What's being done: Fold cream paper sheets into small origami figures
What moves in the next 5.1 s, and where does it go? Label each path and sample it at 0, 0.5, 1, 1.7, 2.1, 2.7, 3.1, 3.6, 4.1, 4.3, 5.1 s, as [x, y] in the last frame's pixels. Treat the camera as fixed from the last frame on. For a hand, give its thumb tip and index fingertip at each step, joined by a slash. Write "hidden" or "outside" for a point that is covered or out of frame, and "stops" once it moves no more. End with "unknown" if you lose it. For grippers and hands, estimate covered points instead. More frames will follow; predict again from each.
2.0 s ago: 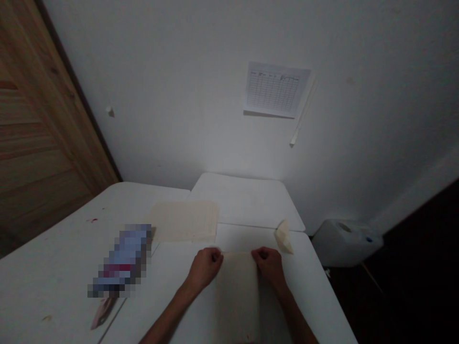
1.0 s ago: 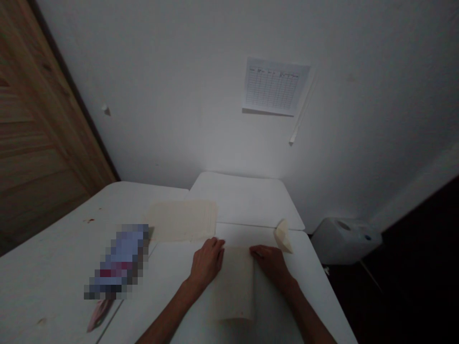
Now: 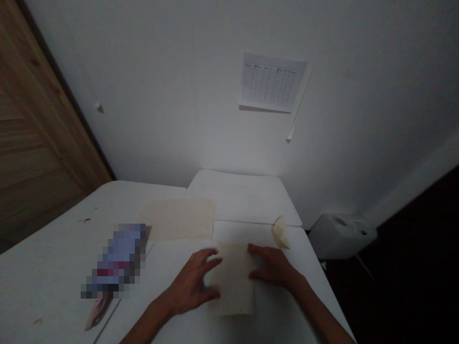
cream paper sheet: [233, 280] [234, 279] [240, 275] [241, 265] [241, 264] [235, 261] stops
left hand: [218, 296]/[224, 262] [219, 308]/[230, 303] [223, 307]/[230, 286] [229, 263]/[226, 275] [228, 261]/[226, 276] [224, 256]/[216, 271] [223, 257]/[215, 272] [221, 271]/[210, 287] [216, 277]/[211, 290] [213, 281]/[211, 284] [229, 290]/[228, 279]
right hand: [253, 278]/[249, 247] [257, 274]/[250, 258] [252, 262]/[251, 257] [255, 259]/[254, 253] [253, 259]/[254, 254] [253, 256]/[250, 246] [252, 267]/[248, 261] [252, 281]/[249, 261] [255, 292]/[248, 260] [255, 297]/[248, 259] [245, 287]/[249, 260]

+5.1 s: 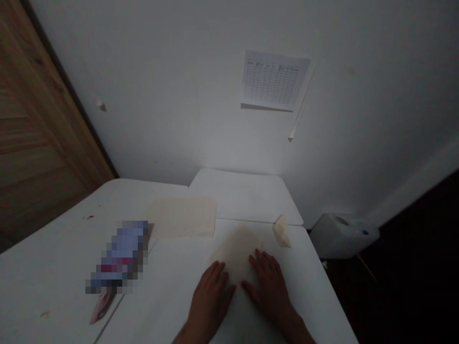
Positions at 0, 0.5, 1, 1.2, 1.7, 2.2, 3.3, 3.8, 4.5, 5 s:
cream paper sheet: [237, 260] [236, 259] [236, 259] [235, 258] [236, 260] [237, 259] [241, 273] stops
left hand: [230, 287]/[229, 276] [230, 289]/[223, 262] [230, 291]/[222, 263] [230, 291]/[221, 262] [229, 291]/[221, 261] [230, 291]/[221, 263] [240, 265]/[240, 243] unknown
right hand: [246, 284]/[250, 258] [250, 276]/[250, 258] [251, 293]/[236, 285] [252, 295]/[235, 287] [267, 264]/[258, 253] [266, 254]/[265, 243] [257, 257]/[248, 244] [255, 256]/[249, 245] [254, 274]/[249, 256] [259, 308]/[249, 256]

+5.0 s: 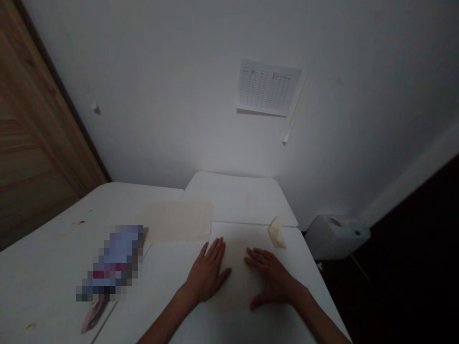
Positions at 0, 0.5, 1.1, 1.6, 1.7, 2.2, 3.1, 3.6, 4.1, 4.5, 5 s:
cream paper sheet: [235, 275] [236, 275] [234, 275] [233, 274] [234, 273] [236, 264] [237, 276] [236, 277] [240, 269] [242, 266] [239, 276]
left hand: [229, 269]/[227, 245] [240, 277]/[238, 249] [230, 271]/[224, 243] [231, 271]/[224, 243] [231, 271]/[224, 243] [219, 255]/[217, 248] [220, 259]/[224, 261] [219, 242]/[224, 241] [224, 257]/[225, 249] [231, 278]/[240, 277] [233, 255]/[228, 262]
right hand: [255, 312]/[245, 260] [253, 311]/[242, 250] [253, 310]/[241, 248] [249, 250]/[255, 236] [248, 253]/[253, 239] [250, 261]/[251, 262] [259, 250]/[250, 256] [244, 267]/[239, 259] [247, 258]/[249, 248] [250, 254]/[250, 248] [245, 255]/[247, 242]

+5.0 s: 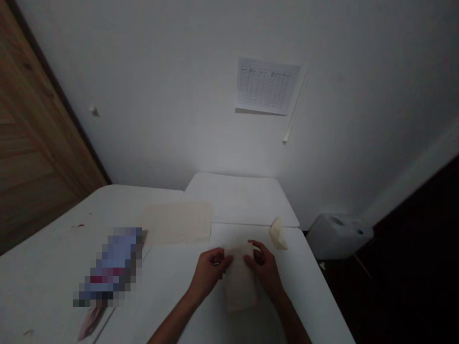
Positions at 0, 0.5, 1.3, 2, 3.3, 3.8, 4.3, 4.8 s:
cream paper sheet: [240, 278] [237, 280] [239, 283] [239, 285] [237, 296] [235, 293] [235, 292] [233, 289]
right hand: [246, 257]/[248, 243] [242, 258]/[245, 246] [242, 258]/[246, 249] [242, 260]/[246, 251] [251, 263]/[256, 256] [249, 261]/[250, 258] [250, 260]/[250, 265] [248, 256]/[247, 262]

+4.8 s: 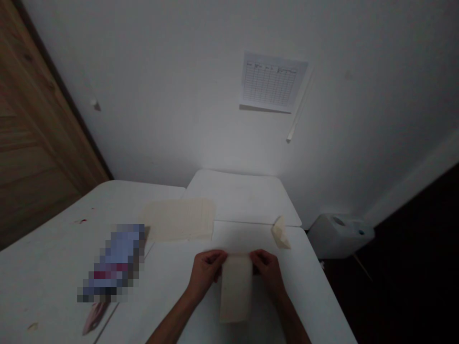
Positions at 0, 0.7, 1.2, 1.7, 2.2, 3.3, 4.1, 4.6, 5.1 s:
cream paper sheet: [236, 288] [238, 279] [238, 277] [236, 273] [237, 270] [238, 256] [236, 268] [238, 272] [237, 274]
left hand: [228, 254]/[228, 261] [232, 258]/[231, 268] [231, 257]/[229, 269] [229, 255]/[228, 265] [227, 252]/[226, 263] [229, 255]/[227, 266] [230, 261]/[221, 272] [223, 271]/[232, 264] [227, 270]/[239, 253]
right hand: [251, 255]/[250, 260] [252, 252]/[250, 259] [250, 255]/[247, 263] [249, 258]/[246, 265] [247, 261]/[247, 273] [249, 259]/[248, 272] [250, 264]/[252, 261] [245, 260]/[241, 259] [248, 262]/[237, 249]

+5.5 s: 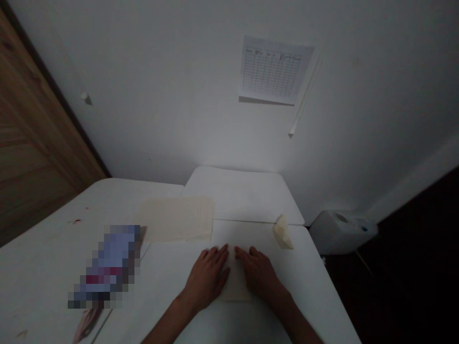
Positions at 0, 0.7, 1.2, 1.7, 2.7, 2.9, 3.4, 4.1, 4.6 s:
left hand: [227, 269]/[232, 253] [227, 269]/[231, 254] [227, 269]/[231, 254] [227, 269]/[231, 254] [229, 271]/[232, 253] [241, 273]/[243, 252] [236, 279]/[236, 251] [233, 266]/[238, 250] [233, 276]/[235, 251]
right hand: [249, 267]/[234, 250] [250, 261]/[249, 249] [251, 258]/[248, 252] [252, 253]/[251, 253] [256, 306]/[251, 249] [256, 306]/[251, 250] [255, 306]/[251, 249] [256, 305]/[250, 249] [255, 301]/[249, 248]

